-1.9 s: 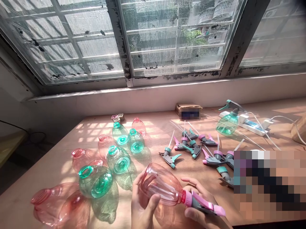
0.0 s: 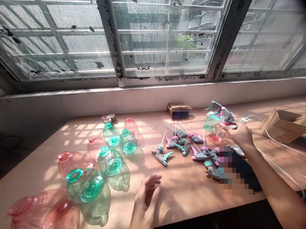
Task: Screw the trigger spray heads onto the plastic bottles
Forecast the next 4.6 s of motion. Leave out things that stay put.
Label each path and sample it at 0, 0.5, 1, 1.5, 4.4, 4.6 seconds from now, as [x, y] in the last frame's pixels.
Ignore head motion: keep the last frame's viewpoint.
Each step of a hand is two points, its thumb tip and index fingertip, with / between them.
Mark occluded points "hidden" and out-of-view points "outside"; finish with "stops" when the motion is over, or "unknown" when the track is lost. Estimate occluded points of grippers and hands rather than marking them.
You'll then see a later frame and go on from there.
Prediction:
clear green plastic bottle: [110, 162] [110, 162] [110, 162] [110, 162] [156, 178] [157, 177]
teal and grey trigger spray head: [214, 172] [214, 172] [214, 172] [214, 172] hidden [221, 178]
left hand: [160, 184]/[160, 178] [160, 184]/[161, 178] [144, 184]/[143, 180] [131, 165]/[94, 160] [151, 187]/[146, 167] [152, 186]/[147, 166]

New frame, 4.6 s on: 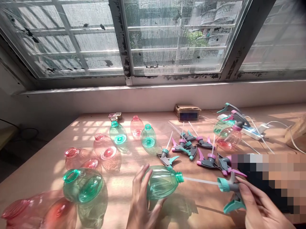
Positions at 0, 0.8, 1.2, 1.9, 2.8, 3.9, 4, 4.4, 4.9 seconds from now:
clear green plastic bottle: [162, 182] [160, 185] [165, 176] [165, 180] stops
teal and grey trigger spray head: [233, 191] [193, 192] [195, 194] [196, 197] [196, 199] [196, 196] stops
left hand: [156, 191]/[152, 170] [161, 196]/[140, 166] [156, 186]/[147, 167] [158, 191]/[150, 170] [152, 187]/[148, 171] unknown
right hand: [236, 189]/[237, 181] [186, 188]/[185, 185] [184, 189]/[183, 182] [183, 192]/[183, 190] [183, 192]/[183, 190] [183, 191]/[183, 188] stops

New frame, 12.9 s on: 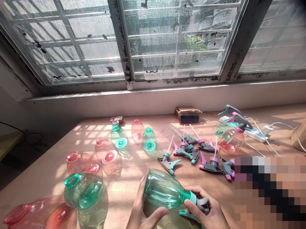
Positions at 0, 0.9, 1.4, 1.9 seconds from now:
left hand: [163, 204]/[150, 173] [165, 205]/[152, 173] [159, 200]/[152, 174] [160, 200]/[151, 173]

